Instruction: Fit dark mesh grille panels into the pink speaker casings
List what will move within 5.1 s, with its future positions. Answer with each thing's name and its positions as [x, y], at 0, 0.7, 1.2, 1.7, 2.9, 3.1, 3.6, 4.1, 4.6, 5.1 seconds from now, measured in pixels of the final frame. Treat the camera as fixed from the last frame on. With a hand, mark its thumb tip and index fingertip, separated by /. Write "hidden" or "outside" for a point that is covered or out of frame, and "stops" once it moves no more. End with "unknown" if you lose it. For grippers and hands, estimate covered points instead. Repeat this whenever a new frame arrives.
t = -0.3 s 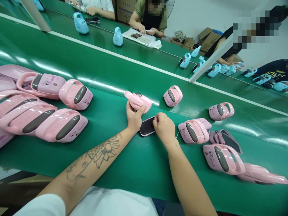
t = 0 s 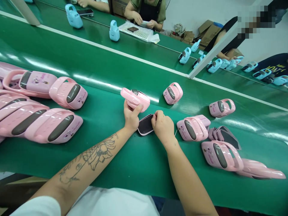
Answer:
pink speaker with handle: [136, 100] [124, 91] [129, 117] [128, 118] [128, 148] [128, 149] [129, 148] [129, 145] [130, 146] [131, 148]
pink grille panel with dark mesh: [146, 124] [152, 120] [144, 116] [139, 122] [136, 154] [135, 155] [136, 155] [136, 150] [137, 151] [137, 156]
left hand: [142, 103]/[134, 95] [123, 92]/[124, 86] [135, 127]/[128, 104] [118, 110]/[134, 109] [134, 153]/[136, 125] [134, 154]/[137, 127] [139, 156]/[137, 128] [139, 148]/[140, 130] [142, 150]/[139, 129] [145, 156]/[137, 127]
right hand: [155, 116]/[154, 118] [162, 115]/[155, 116] [145, 121]/[145, 113] [138, 135]/[139, 115] [130, 166]/[140, 133] [126, 173]/[139, 134] [131, 169]/[139, 133] [128, 172]/[141, 127] [128, 170]/[141, 130] [133, 172]/[139, 142]

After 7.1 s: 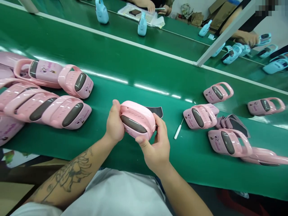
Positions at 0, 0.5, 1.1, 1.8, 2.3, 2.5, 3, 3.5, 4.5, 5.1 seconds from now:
pink speaker with handle: [137, 121] [135, 121] [132, 156] [131, 135] [136, 132] [136, 132] [138, 131] [142, 129] [138, 141] [134, 130]
pink grille panel with dark mesh: [132, 133] [135, 135] [133, 140] [132, 143] [136, 141] [137, 140] [141, 138] [145, 138] [138, 149] [132, 137]
left hand: [119, 96]/[133, 110] [105, 97]/[128, 107] [135, 149]/[138, 137] [137, 145]/[136, 120] [140, 143]/[147, 124] [142, 144]/[147, 124] [139, 143]/[143, 121] [143, 140]/[145, 114] [140, 159]/[142, 124] [134, 138]/[133, 115]
right hand: [137, 138]/[151, 115] [149, 130]/[151, 109] [141, 157]/[136, 137] [139, 141]/[141, 117] [137, 141]/[140, 122] [137, 141]/[140, 122] [141, 143]/[146, 119] [151, 137]/[152, 118] [141, 150]/[139, 126] [137, 136]/[138, 115]

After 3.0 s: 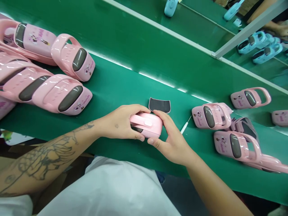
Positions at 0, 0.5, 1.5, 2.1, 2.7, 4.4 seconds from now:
pink speaker with handle: [147, 125] [152, 125] [147, 138] [143, 125] [141, 97] [219, 54]
pink grille panel with dark mesh: [150, 135] [155, 135] [147, 148] [141, 134] [123, 97] [210, 57]
pink speaker with handle: [210, 116] [210, 116] [210, 116] [210, 116] [210, 116] [230, 115]
pink grille panel with dark mesh: [198, 117] [198, 117] [198, 117] [198, 117] [198, 117] [217, 125]
small white screwdriver: [185, 126] [185, 126] [185, 126] [185, 126] [185, 126] [233, 138]
left hand: [144, 137]/[150, 114] [148, 134]/[153, 106] [144, 155]/[149, 118] [139, 132]/[139, 106] [132, 106]/[128, 86] [234, 131]/[221, 102]
right hand: [146, 138]/[153, 112] [158, 133]/[160, 112] [146, 146]/[146, 119] [143, 130]/[146, 107] [141, 102]/[156, 86] [234, 130]/[226, 128]

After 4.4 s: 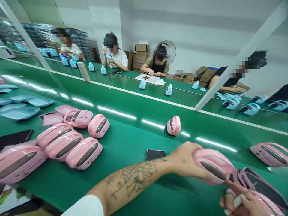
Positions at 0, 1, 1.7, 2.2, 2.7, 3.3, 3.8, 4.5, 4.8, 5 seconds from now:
pink speaker with handle: [213, 166] [134, 141] [141, 146] [144, 154] [147, 150] [142, 156] [140, 188] [141, 197] stops
pink grille panel with dark mesh: [207, 178] [134, 152] [140, 152] [143, 160] [147, 157] [148, 158] [146, 193] [150, 210] [148, 215] [148, 210]
small white screwdriver: [235, 197] hidden hidden hidden hidden [189, 164] [151, 186] stops
left hand: [219, 184]/[205, 153] [128, 145]/[128, 133] [133, 130]/[137, 133] [139, 137]/[141, 141] [140, 134]/[143, 138] [136, 145]/[138, 148] [133, 192]/[145, 158] outside/[149, 172] outside/[151, 173] outside/[150, 173]
right hand: [235, 185]/[229, 182] [155, 153]/[146, 146] [142, 155]/[156, 156] [146, 163]/[163, 164] [151, 159]/[164, 158] [185, 163]/[187, 156] [134, 214]/[145, 174] outside/[149, 205] outside/[147, 205] outside/[146, 194]

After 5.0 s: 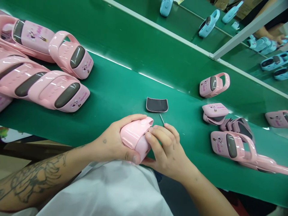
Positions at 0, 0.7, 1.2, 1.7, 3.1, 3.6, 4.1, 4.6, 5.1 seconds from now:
pink speaker with handle: [136, 138] [131, 146] [129, 151] [130, 156] [138, 137] [125, 132] [125, 133] [120, 121] [120, 121]
pink grille panel with dark mesh: [144, 146] [137, 151] [135, 154] [135, 168] [162, 131] [169, 130] [163, 129] [162, 131] [164, 132]
left hand: [142, 167]/[148, 119] [135, 152]/[143, 124] [130, 159]/[141, 131] [135, 175]/[147, 134] [144, 111]/[151, 120] [121, 114]/[129, 123] [125, 123]/[125, 115] [147, 150]/[157, 137] [154, 148]/[163, 138]
right hand: [137, 155]/[143, 135] [135, 158]/[136, 130] [132, 165]/[133, 135] [129, 176]/[131, 148] [169, 150]/[158, 111] [190, 130]/[165, 116] [184, 128]/[158, 116] [182, 131]/[155, 116] [184, 133]/[154, 116]

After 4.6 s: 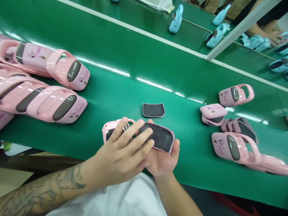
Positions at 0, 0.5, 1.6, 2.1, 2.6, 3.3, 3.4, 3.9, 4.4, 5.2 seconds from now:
pink speaker with handle: [114, 131] [114, 131] [117, 138] [120, 137] [126, 138] [134, 140] [133, 139] [131, 140] [128, 143] [125, 146]
pink grille panel with dark mesh: [158, 137] [160, 138] [159, 134] [161, 137] [147, 138] [146, 141] [146, 140] [142, 142] [140, 146] [138, 150]
left hand: [143, 158]/[152, 144] [150, 156]/[158, 145] [115, 154]/[107, 120] [118, 150]/[121, 107] unknown
right hand: [177, 137]/[150, 122] [178, 139]/[149, 122] [180, 134]/[153, 119] [177, 149]/[158, 118] [138, 170]/[147, 116] [130, 176]/[147, 118] [128, 174]/[147, 118] [123, 169]/[148, 118] [121, 171]/[148, 120] [123, 173]/[143, 123]

